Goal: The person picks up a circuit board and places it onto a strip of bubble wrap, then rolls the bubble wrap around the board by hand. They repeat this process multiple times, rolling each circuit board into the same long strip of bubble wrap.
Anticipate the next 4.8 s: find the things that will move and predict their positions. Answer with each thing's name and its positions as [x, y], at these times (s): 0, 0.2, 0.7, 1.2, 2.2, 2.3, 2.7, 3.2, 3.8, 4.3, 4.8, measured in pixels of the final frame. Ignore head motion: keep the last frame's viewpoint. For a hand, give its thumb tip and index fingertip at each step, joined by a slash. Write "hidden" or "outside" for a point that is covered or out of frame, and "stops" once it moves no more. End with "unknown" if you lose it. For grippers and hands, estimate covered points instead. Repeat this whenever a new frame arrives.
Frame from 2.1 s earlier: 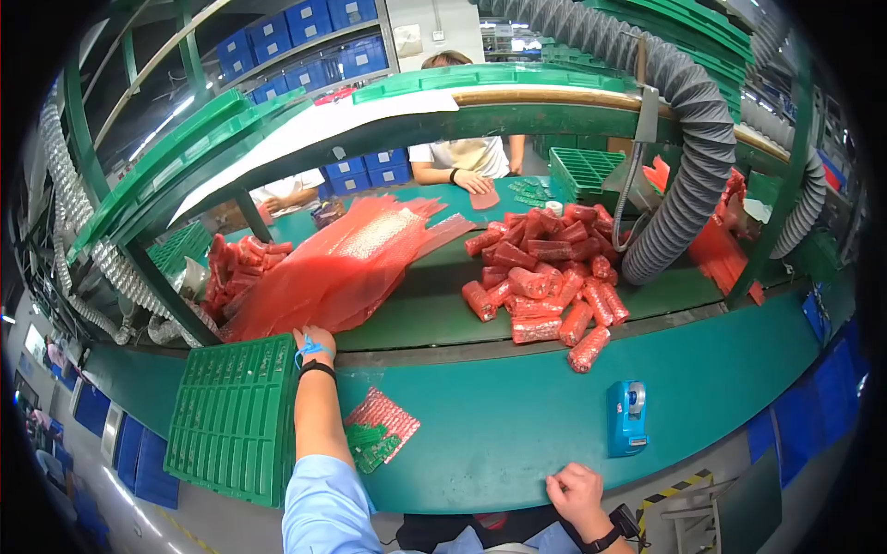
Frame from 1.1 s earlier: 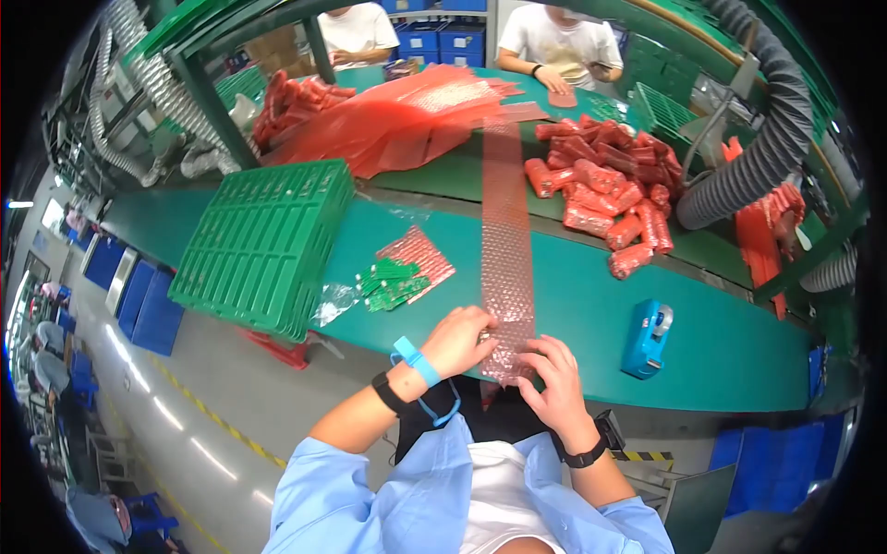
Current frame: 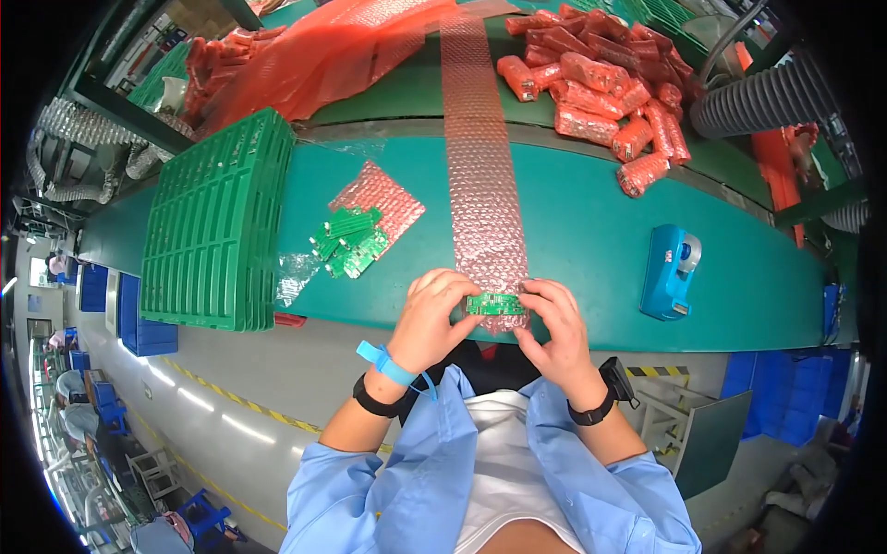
long pink bubble wrap strip: [481, 173] [477, 184] [465, 192] [471, 192] [469, 194] [469, 197] [467, 212] [451, 212] [449, 215] [455, 211] [452, 201]
small green circuit board: [495, 303] [482, 307] [471, 311] [476, 313] [478, 316] [480, 319] [477, 337] hidden hidden hidden [471, 329]
left hand: [463, 327]/[460, 303] [461, 328]/[459, 304] [448, 325]/[443, 305] [456, 331]/[458, 304] [459, 339]/[458, 326] [459, 345]/[460, 332] [456, 359]/[456, 347] [452, 346]/[449, 341] [446, 341]/[443, 338] [455, 353]/[451, 347] [454, 350]/[449, 331]
right hand: [505, 338]/[510, 307] [495, 337]/[491, 314] [481, 318]/[476, 307] [485, 312]/[479, 305] [490, 344]/[484, 323] [494, 350]/[486, 329] [495, 358]/[489, 345] [487, 334]/[487, 326] [474, 355]/[470, 335] [478, 356]/[477, 334] [485, 342]/[483, 326]

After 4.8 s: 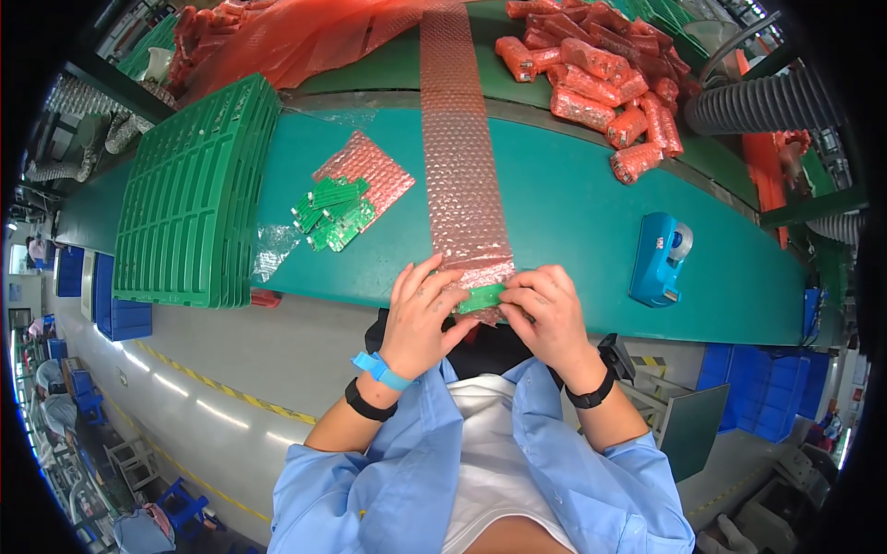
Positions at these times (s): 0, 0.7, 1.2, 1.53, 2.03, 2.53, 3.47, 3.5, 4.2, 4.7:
long pink bubble wrap strip: [460, 159] [456, 165] [452, 170] [451, 170] [454, 168] [459, 158] [453, 155] [452, 155] [448, 144] [464, 148]
small green circuit board: [480, 298] [481, 296] [456, 307] [454, 308] [460, 312] hidden hidden hidden hidden hidden
small green circuit board: [351, 224] [351, 224] [351, 224] [351, 224] [351, 224] [351, 224] [351, 224] [351, 224] [350, 221] [381, 247]
left hand: [455, 324]/[451, 302] [458, 335]/[443, 287] [435, 341]/[433, 307] [432, 334]/[430, 312] [437, 329]/[433, 321] [435, 290]/[431, 282] [420, 301]/[415, 290] [419, 299]/[415, 290] [328, 254]/[319, 233] [356, 271]/[349, 241]
right hand: [490, 314]/[491, 296] [480, 308]/[480, 294] [462, 322]/[445, 312] [456, 334]/[444, 318] [459, 339]/[455, 319] [468, 289]/[475, 284] [457, 277]/[459, 270] [457, 276]/[460, 269] [441, 317]/[443, 293] [466, 307]/[467, 247]

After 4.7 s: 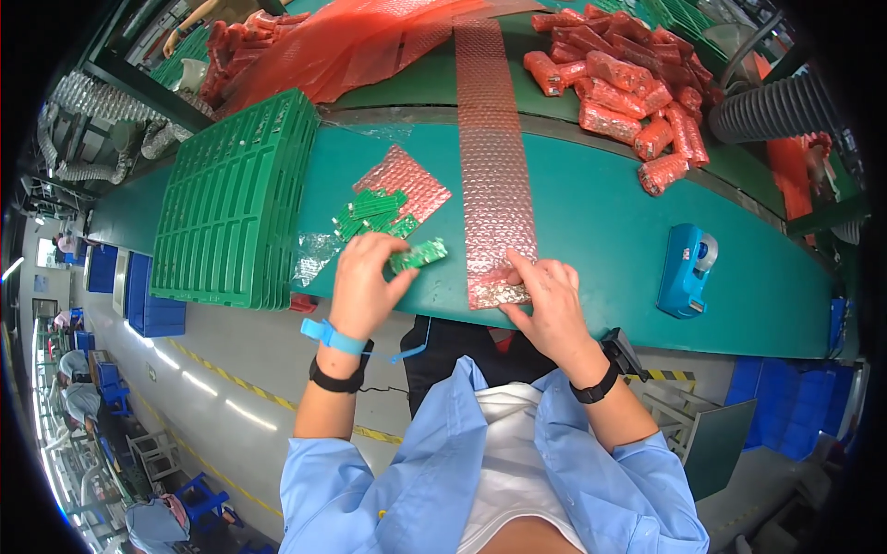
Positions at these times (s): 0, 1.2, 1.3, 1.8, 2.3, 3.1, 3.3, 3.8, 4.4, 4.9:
long pink bubble wrap strip: [493, 166] [507, 172] [505, 172] [510, 172] [511, 172] [515, 170] [515, 172] [488, 176] [453, 175] [447, 174]
small green circuit board: [417, 256] [483, 285] [487, 286] [504, 293] [520, 299] [531, 296] [531, 295] [496, 303] [474, 294] [469, 293]
left hand: [395, 277]/[389, 250] [471, 309]/[479, 268] [477, 312]/[481, 275] [498, 314]/[503, 301] [510, 318]/[515, 300] [525, 309]/[524, 295] [522, 305]/[521, 293] [460, 318]/[461, 297] [438, 314]/[433, 294] [433, 311]/[430, 296]
right hand: [495, 313]/[497, 258] [505, 316]/[514, 254] [506, 317]/[514, 255] [507, 317]/[516, 255] [517, 318]/[519, 256] [521, 324]/[523, 257] [520, 322]/[518, 266] [496, 323]/[490, 298] [469, 311]/[460, 287] [464, 309]/[456, 284]

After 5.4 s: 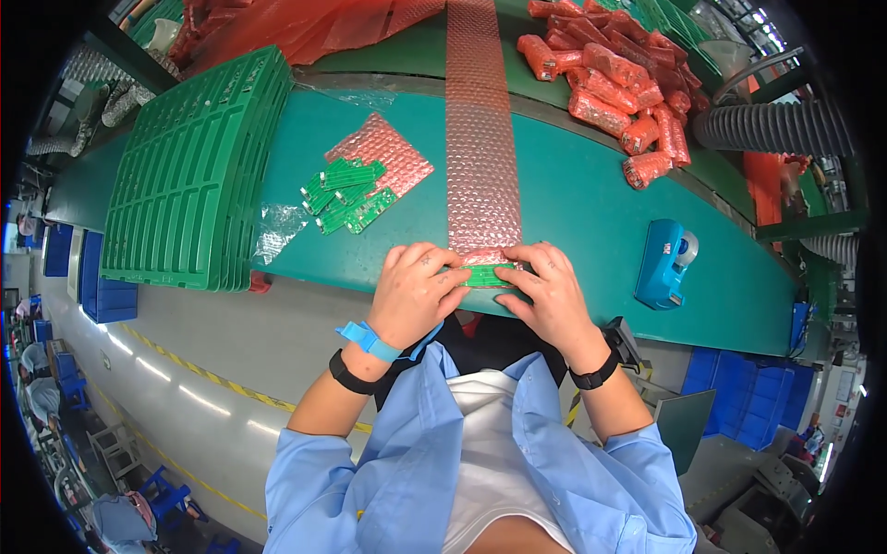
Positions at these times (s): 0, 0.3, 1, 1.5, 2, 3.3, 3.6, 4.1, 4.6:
long pink bubble wrap strip: [481, 143] [486, 147] [488, 143] [496, 143] [505, 139] [539, 135] [534, 135] [533, 138] [532, 143]
small green circuit board: [371, 211] [371, 211] [371, 211] [371, 211] [371, 211] [428, 227] [489, 263] stops
left hand: [449, 298]/[452, 285] [453, 296]/[455, 285] [459, 266]/[454, 258] [470, 291]/[472, 267] [468, 287]/[470, 258] [447, 242]/[450, 214] [509, 286]/[522, 266] [501, 291]/[514, 275] [496, 293]/[502, 277]
right hand: [489, 306]/[488, 277] [492, 303]/[491, 280] [493, 273]/[496, 264] [503, 268]/[507, 262] [511, 285]/[514, 258] [542, 281]/[548, 256] [535, 282]/[541, 256] [535, 288]/[541, 258] [528, 288]/[531, 270]

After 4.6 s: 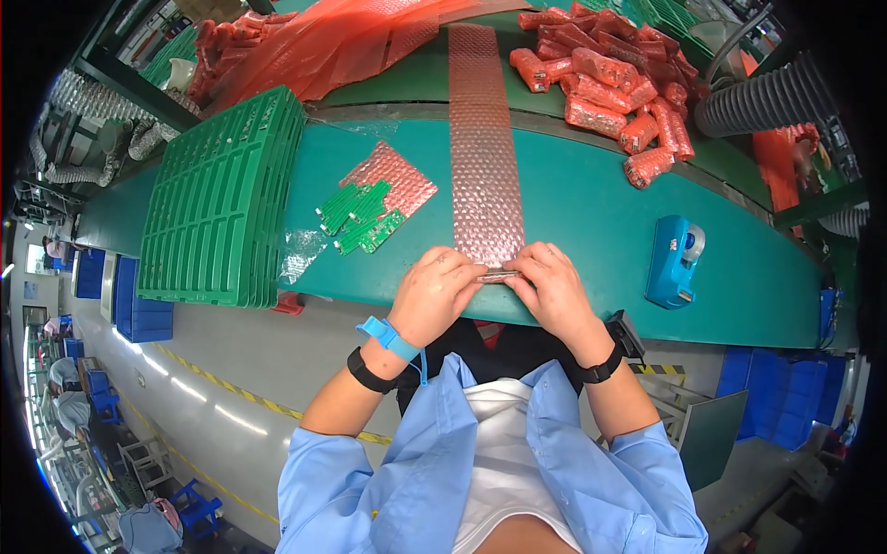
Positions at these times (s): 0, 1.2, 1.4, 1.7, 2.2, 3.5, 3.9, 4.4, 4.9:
long pink bubble wrap strip: [484, 158] [490, 153] [500, 157] [498, 153] [493, 158] [478, 157] [497, 154] [506, 153] [505, 152]
small green circuit board: [383, 230] [383, 230] [383, 230] [397, 227] [398, 230] [374, 237] [492, 264] [504, 267] [506, 262]
left hand: [463, 295]/[466, 280] [348, 219]/[338, 207] [362, 222]/[350, 210] [381, 222]/[377, 211] [470, 287]/[473, 274] [374, 247]/[368, 232] [454, 275]/[467, 260] [484, 287]/[496, 270] [491, 285]/[498, 275]
right hand: [494, 288]/[495, 272] [495, 295]/[498, 268] [502, 294]/[506, 267] [500, 288]/[503, 261] [498, 284]/[498, 260] [486, 289]/[485, 263] [501, 284]/[502, 260] [510, 284]/[509, 257] [512, 285]/[509, 256]

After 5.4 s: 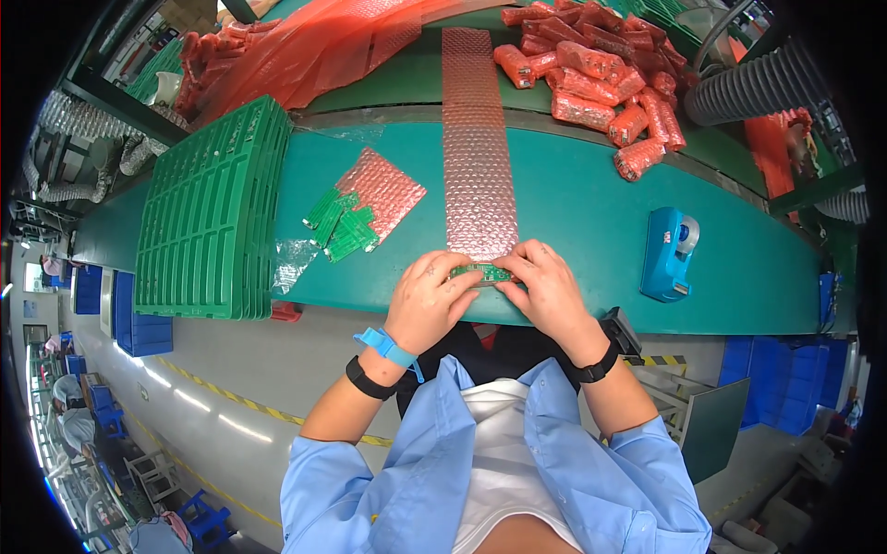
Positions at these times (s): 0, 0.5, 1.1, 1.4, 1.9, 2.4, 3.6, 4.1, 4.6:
long pink bubble wrap strip: [477, 158] [469, 158] [419, 167] [361, 176] [326, 157] [389, 160] [450, 156] [458, 149] [455, 145]
small green circuit board: [481, 274] [474, 258] hidden hidden hidden hidden hidden hidden hidden
small green circuit board: [359, 227] [359, 227] [359, 227] [359, 227] [379, 223] [487, 262] [483, 265] hidden hidden
left hand: [459, 294]/[465, 280] [447, 273]/[442, 261] [416, 298]/[416, 272] [363, 292]/[361, 268] [335, 275]/[335, 253] [393, 288]/[383, 265] [431, 284]/[427, 266] [440, 250]/[434, 246] [349, 228]/[343, 216]
right hand: [486, 293]/[485, 271] [478, 280]/[479, 259] [430, 298]/[429, 274] [285, 290]/[284, 273] [277, 238]/[286, 234] [425, 260]/[416, 255] [460, 280]/[456, 260] [465, 254]/[470, 236] [466, 273]/[470, 245]

